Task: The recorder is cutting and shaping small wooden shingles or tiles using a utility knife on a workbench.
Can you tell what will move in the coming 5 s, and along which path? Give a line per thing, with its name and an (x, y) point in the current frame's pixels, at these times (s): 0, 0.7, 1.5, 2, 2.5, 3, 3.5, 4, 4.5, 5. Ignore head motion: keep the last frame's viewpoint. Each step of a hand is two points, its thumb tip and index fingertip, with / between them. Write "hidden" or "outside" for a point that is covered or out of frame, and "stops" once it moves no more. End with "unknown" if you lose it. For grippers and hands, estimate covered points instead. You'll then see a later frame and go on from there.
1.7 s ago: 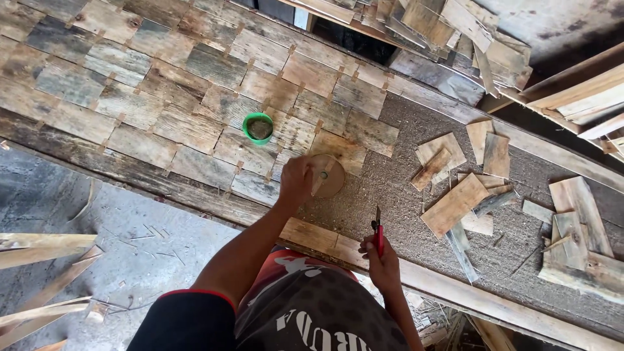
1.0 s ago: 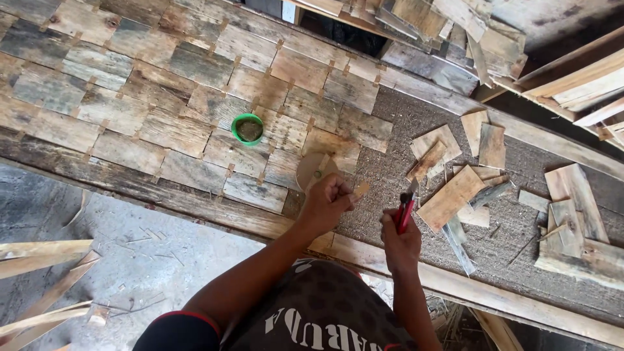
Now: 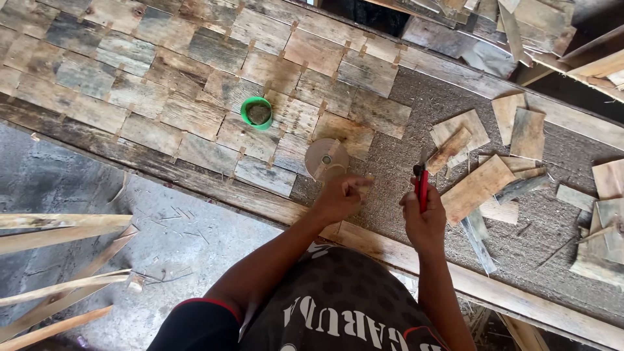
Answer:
red utility knife: (422, 183) (389, 202) (384, 199) (383, 195) (380, 194) (376, 194) (402, 204) (414, 201) (392, 202) (385, 195)
strip of brown paper tape: (365, 187) (369, 182) (369, 182) (368, 179) (367, 180) (364, 183) (373, 177) (370, 175) (366, 182) (366, 182)
left hand: (362, 196)/(371, 182) (364, 193)/(375, 178) (363, 190)/(374, 178) (361, 187)/(371, 171) (361, 188)/(372, 173) (366, 189)/(380, 173) (370, 180)/(381, 166) (373, 183)/(373, 178) (363, 189)/(370, 177) (363, 189)/(372, 174)
right hand: (410, 194)/(411, 183) (399, 209)/(398, 201) (397, 208)/(394, 200) (397, 203)/(393, 197) (395, 203)/(390, 196) (389, 206)/(388, 201) (411, 216)/(411, 215) (421, 212)/(420, 209) (400, 209)/(399, 202) (394, 203)/(393, 196)

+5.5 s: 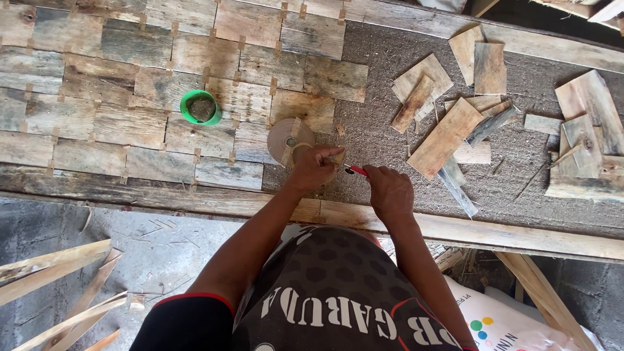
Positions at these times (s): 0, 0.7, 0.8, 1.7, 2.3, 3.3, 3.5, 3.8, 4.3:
left hand: (336, 166)/(343, 148) (342, 165)/(350, 149) (344, 164)/(347, 141) (328, 160)/(328, 150) (325, 163)/(329, 148) (333, 164)/(341, 150) (333, 164)/(341, 150) (333, 166)/(343, 152) (342, 168)/(349, 145)
right hand: (368, 177)/(365, 169) (374, 182)/(372, 178) (376, 184)/(376, 180) (373, 182)/(372, 171) (367, 181)/(365, 170) (365, 178)/(364, 168) (365, 178)/(364, 168) (368, 179)/(365, 170) (376, 188)/(372, 183)

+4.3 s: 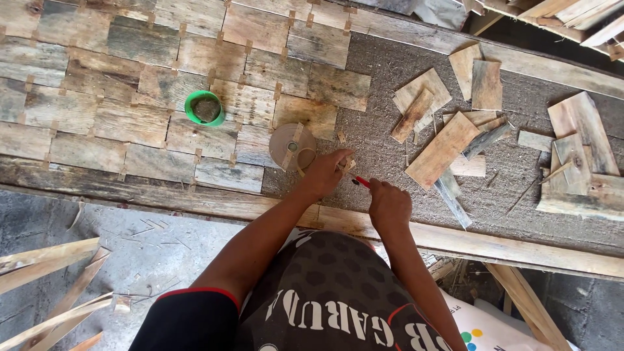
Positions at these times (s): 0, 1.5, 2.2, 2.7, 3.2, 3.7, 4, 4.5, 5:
red utility knife: (361, 181) (350, 176) (351, 176) (352, 176) (367, 179) (375, 179) (368, 178) (356, 175) (355, 173)
left hand: (344, 173)/(352, 151) (327, 172)/(336, 155) (330, 171)/(339, 155) (334, 171)/(343, 157) (345, 167)/(349, 156) (338, 162)/(344, 149) (337, 160)/(339, 154) (332, 166)/(339, 154) (336, 167)/(342, 153)
right hand: (377, 193)/(373, 189) (361, 184)/(360, 173) (362, 184)/(361, 172) (364, 183)/(362, 174) (383, 193)/(380, 188) (386, 191)/(386, 187) (378, 188)/(380, 177) (367, 183)/(366, 172) (369, 181)/(367, 169)

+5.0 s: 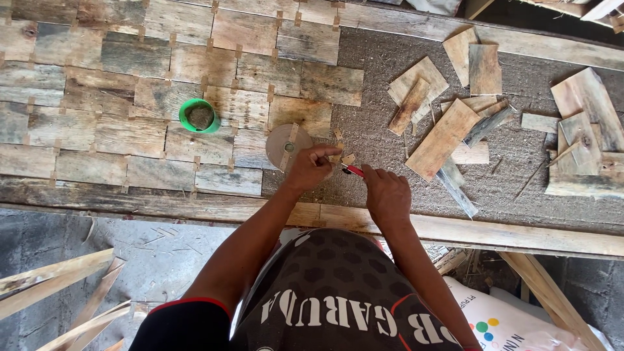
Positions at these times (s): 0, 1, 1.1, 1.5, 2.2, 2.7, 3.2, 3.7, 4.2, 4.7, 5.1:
red utility knife: (353, 171) (369, 179) (371, 178) (363, 174) (349, 170) (350, 171) (362, 178) (372, 178) (377, 179) (378, 181) (374, 158)
strip of brown paper tape: (334, 157) (339, 156) (336, 155) (331, 154) (332, 156) (334, 158) (340, 155) (345, 150) (349, 149) (348, 154) (353, 158)
left hand: (334, 165)/(340, 150) (341, 162)/(340, 154) (338, 160)/(339, 155) (329, 160)/(332, 146) (327, 166)/(334, 152) (330, 166)/(337, 152) (340, 158)/(343, 149) (342, 150)/(348, 144) (344, 151)/(347, 147) (347, 157)/(347, 137) (350, 165)/(343, 145)
right hand: (367, 178)/(365, 166) (382, 190)/(379, 187) (382, 188)/(380, 182) (373, 184)/(372, 172) (360, 179)/(359, 167) (364, 180)/(362, 167) (376, 189)/(374, 182) (381, 188)/(382, 177) (385, 190)/(386, 180) (386, 192)/(386, 181) (359, 165)/(364, 164)

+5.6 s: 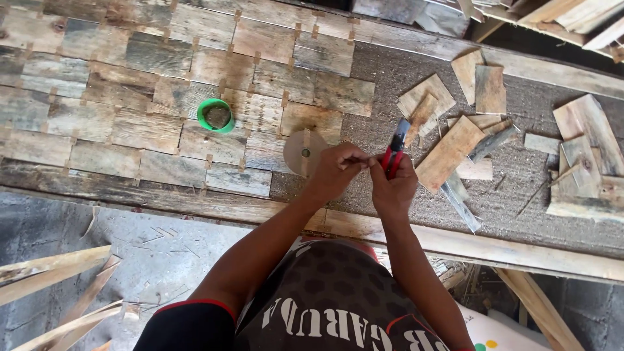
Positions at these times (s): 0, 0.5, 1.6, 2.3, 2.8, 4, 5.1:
red utility knife: (395, 153) (399, 149) (420, 162) (380, 152) (388, 152) (363, 177) (384, 183)
roll of brown paper tape: (305, 153) (308, 153) (277, 163) stops
strip of brown paper tape: (367, 162) (354, 162) (359, 171) (357, 171) (352, 166) (344, 164) (353, 159)
left hand: (366, 165)/(366, 160) (308, 170)/(306, 154) (301, 177)/(276, 155) (357, 180)/(359, 172) (346, 170)/(345, 168) (343, 174)/(349, 159) (356, 165)/(355, 150)
right hand: (372, 159)/(379, 158) (375, 155)/(381, 154) (395, 168)/(401, 169) (365, 164)/(371, 163) (374, 164)/(379, 159) (374, 183)/(374, 175) (393, 193)/(396, 190)

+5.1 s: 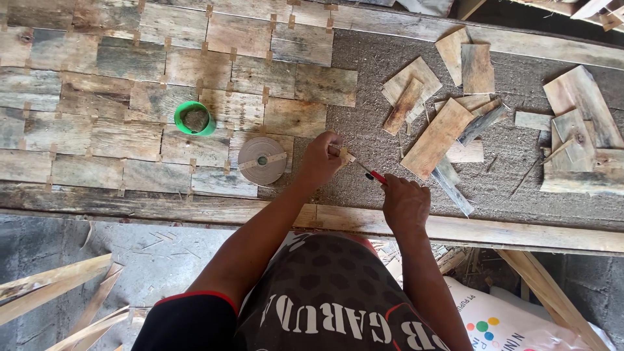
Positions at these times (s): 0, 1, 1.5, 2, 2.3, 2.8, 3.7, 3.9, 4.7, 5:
red utility knife: (374, 175) (356, 172) (351, 169) (351, 170) (356, 173) (368, 178) (368, 175) (366, 174) (355, 172) (351, 169)
strip of brown paper tape: (341, 152) (332, 156) (332, 157) (335, 158) (336, 157) (341, 152) (331, 152) stops
left hand: (345, 158)/(343, 143) (329, 163)/(331, 150) (331, 164)/(337, 149) (331, 165)/(340, 150) (336, 166)/(342, 149) (334, 156)/(340, 134) (332, 160)/(330, 154) (329, 160)/(328, 148) (323, 156)/(322, 143) (326, 161)/(329, 148)
right hand: (384, 185)/(387, 182) (364, 180)/(367, 170) (359, 177)/(362, 167) (361, 176)/(362, 168) (367, 181)/(369, 177) (377, 187)/(380, 185) (376, 185)/(379, 179) (372, 184)/(375, 175) (362, 181)/(364, 170) (359, 178)/(362, 169)

